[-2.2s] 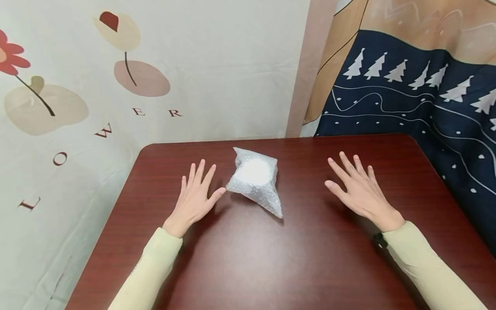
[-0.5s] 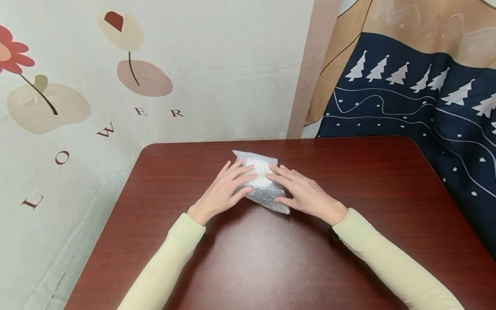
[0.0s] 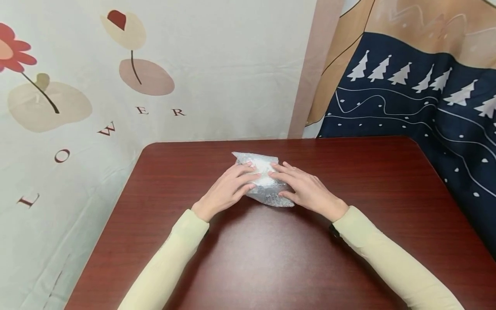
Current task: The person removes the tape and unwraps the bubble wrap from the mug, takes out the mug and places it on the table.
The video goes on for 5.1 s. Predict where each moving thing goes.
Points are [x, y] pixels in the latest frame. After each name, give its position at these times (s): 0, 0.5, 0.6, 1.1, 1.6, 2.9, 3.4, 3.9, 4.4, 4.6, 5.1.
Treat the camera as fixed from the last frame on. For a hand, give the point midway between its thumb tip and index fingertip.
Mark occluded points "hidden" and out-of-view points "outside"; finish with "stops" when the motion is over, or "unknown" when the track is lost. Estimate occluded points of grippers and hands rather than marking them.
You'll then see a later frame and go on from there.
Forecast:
left hand: [250, 183] [251, 180] [252, 178] [253, 174] [254, 174] [253, 177] [252, 179] [252, 180] [252, 181] [252, 181] [246, 179]

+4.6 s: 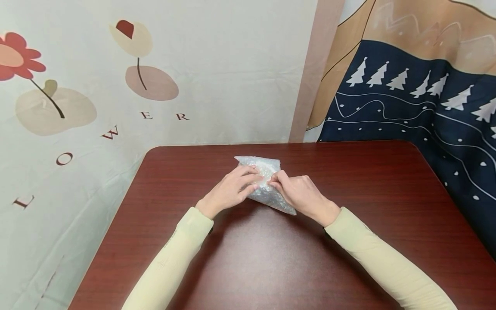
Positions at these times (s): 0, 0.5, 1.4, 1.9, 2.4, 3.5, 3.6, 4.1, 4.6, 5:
clear bubble wrap sheet: [264, 184] [265, 184] [265, 182] [264, 170] [264, 168] [264, 169] [264, 169] [263, 182] stops
left hand: [253, 184] [248, 182] [249, 189] [249, 188] [245, 176] [240, 177] [239, 180] [239, 200] [246, 203] [251, 183]
right hand: [264, 184] [266, 182] [273, 158] [271, 170] [268, 180] [273, 174] [273, 173] [268, 176] [266, 179] [261, 188]

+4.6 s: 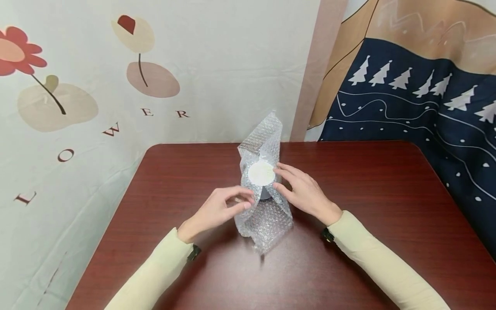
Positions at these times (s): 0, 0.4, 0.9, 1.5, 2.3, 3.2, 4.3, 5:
clear bubble wrap sheet: [263, 183] [263, 183] [262, 183] [264, 185] [270, 188] [275, 186] [277, 187] [268, 190]
left hand: [246, 202] [251, 182] [251, 182] [251, 182] [252, 184] [253, 185] [250, 179] [206, 173]
right hand: [266, 178] [261, 187] [266, 179] [285, 175] [294, 176] [310, 188] [267, 172] [266, 173]

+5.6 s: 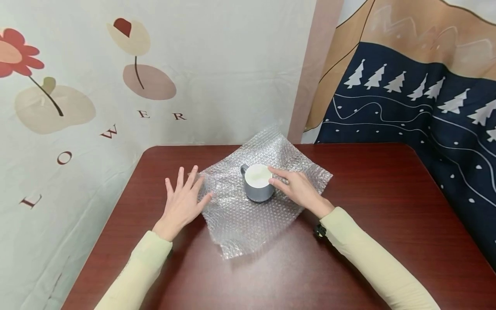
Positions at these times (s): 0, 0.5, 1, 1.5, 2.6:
gray mug with white interior: [259, 183] [259, 183] [259, 183] [259, 183] [269, 181]
left hand: [201, 185] [198, 199] [198, 199] [219, 192] [234, 201]

